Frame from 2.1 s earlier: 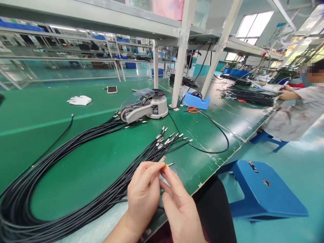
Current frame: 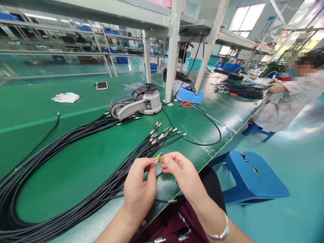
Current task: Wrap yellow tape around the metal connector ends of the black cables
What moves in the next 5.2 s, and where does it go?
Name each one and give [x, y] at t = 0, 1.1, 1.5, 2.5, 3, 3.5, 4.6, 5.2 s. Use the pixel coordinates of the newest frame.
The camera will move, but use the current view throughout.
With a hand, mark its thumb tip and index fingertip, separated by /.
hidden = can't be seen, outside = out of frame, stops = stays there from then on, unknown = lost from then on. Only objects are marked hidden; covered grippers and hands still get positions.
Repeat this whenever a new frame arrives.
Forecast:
black cable with metal connector: [159, 158] [160, 157] [160, 157] [162, 158] [162, 160] [161, 160] [166, 172] [171, 176]
piece of yellow tape: [160, 159] [159, 160] [160, 160] [161, 158] [161, 161] [160, 161] [168, 171] [172, 175]
left hand: [154, 166]/[157, 164] [154, 166]/[161, 164] [153, 166]/[162, 162] [158, 164]/[160, 166] [156, 162]/[158, 170] [158, 162]/[158, 170] [169, 173]/[167, 181] [172, 174]/[172, 184]
right hand: [165, 158]/[163, 161] [161, 162]/[162, 166] [161, 162]/[161, 165] [164, 163]/[161, 164] [162, 164]/[161, 167] [161, 164]/[159, 167] [172, 169]/[171, 170] [176, 174]/[176, 177]

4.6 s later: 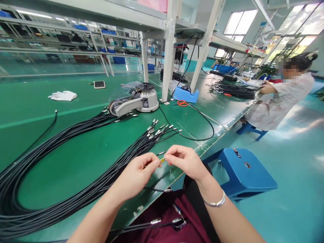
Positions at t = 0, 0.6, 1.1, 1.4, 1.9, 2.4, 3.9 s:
black cable with metal connector: [160, 161] [165, 164] [164, 171] [168, 176] [171, 176] [168, 196] hidden
black cable with metal connector: [162, 153] [162, 153] [162, 153] [162, 153] [162, 153] [161, 153] [167, 160]
piece of yellow tape: [163, 160] [166, 164] [169, 170] [171, 174] hidden hidden hidden
left hand: [163, 161]/[161, 169] [166, 162]/[166, 171] [164, 175]/[164, 179] [172, 177]/[171, 184] [172, 178]/[170, 187] [162, 163]/[162, 161] [158, 159]/[162, 163]
right hand: [165, 158]/[165, 159] [170, 163]/[170, 166] [173, 167]/[174, 171] [173, 173]/[175, 176] [174, 175]/[176, 179] [175, 198]/[176, 204] [146, 80]/[143, 77]

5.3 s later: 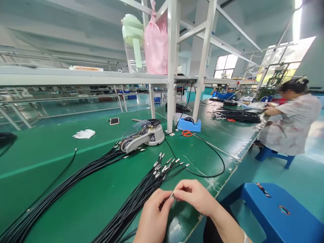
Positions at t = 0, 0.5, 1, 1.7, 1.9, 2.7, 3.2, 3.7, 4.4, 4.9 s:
piece of yellow tape: hidden hidden [161, 133] [175, 198] [173, 197] [171, 194] [169, 192] [173, 194] stops
right hand: [174, 190]/[175, 196] [152, 126]/[152, 127] [161, 129]/[160, 131] [175, 201]/[176, 207] [173, 199]/[174, 207] [172, 197]/[172, 204] [170, 197]/[170, 203] [182, 194]/[177, 192] [174, 199]/[173, 202] [173, 198]/[173, 201]

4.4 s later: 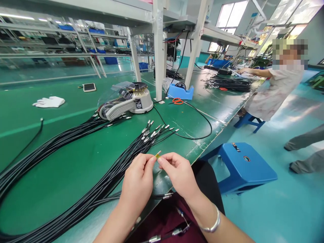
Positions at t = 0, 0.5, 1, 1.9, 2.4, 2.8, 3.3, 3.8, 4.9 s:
left hand: [154, 158]/[156, 164] [155, 157]/[156, 164] [157, 157]/[158, 166] [156, 161]/[159, 158] [153, 162]/[157, 163] [150, 164]/[160, 163] [151, 163]/[160, 158] [153, 159]/[155, 158] [158, 158]/[156, 167]
right hand: [159, 159]/[159, 162] [159, 158]/[158, 161] [159, 161]/[158, 163] [163, 164]/[164, 169] [161, 162]/[162, 168] [159, 161]/[162, 166] [160, 161]/[162, 166] stops

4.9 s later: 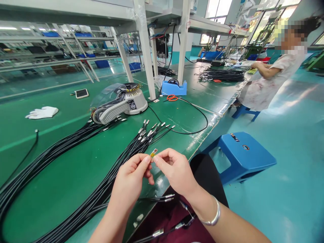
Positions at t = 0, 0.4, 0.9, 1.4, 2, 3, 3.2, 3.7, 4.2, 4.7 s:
black cable with metal connector: [154, 153] [154, 155] [159, 167] [167, 164] [166, 175] [171, 180] [172, 178] [173, 178] [174, 180] [175, 198]
piece of yellow tape: [152, 155] [152, 157] [159, 167] [165, 171] [170, 175] [173, 181] [175, 179] hidden hidden hidden
left hand: [153, 156]/[152, 166] [152, 159]/[152, 172] [159, 169]/[156, 181] [168, 169]/[167, 178] [150, 189]/[154, 186] [173, 187]/[169, 192] [173, 185]/[170, 189] [173, 182]/[173, 192] [175, 184]/[178, 192] [148, 148]/[148, 147]
right hand: [156, 158]/[156, 162] [154, 160]/[155, 164] [161, 170]/[158, 167] [169, 166]/[170, 167] [172, 173]/[173, 174] [175, 178]/[178, 179] [175, 177]/[179, 179] [176, 178]/[179, 181] [177, 180]/[180, 183] [190, 209]/[189, 212]

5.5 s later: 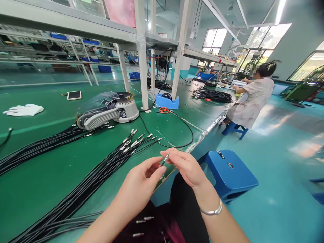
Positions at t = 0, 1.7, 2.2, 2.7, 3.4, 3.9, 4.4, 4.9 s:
black cable with metal connector: [166, 159] hidden hidden hidden [131, 157] [135, 159] stops
piece of yellow tape: hidden hidden [125, 103] [134, 139] [139, 165] [135, 165] stops
right hand: [171, 155]/[163, 155] [128, 99]/[128, 103] [124, 99]/[126, 101] [133, 135]/[135, 142] [138, 166]/[136, 166] [138, 171]/[135, 167] stops

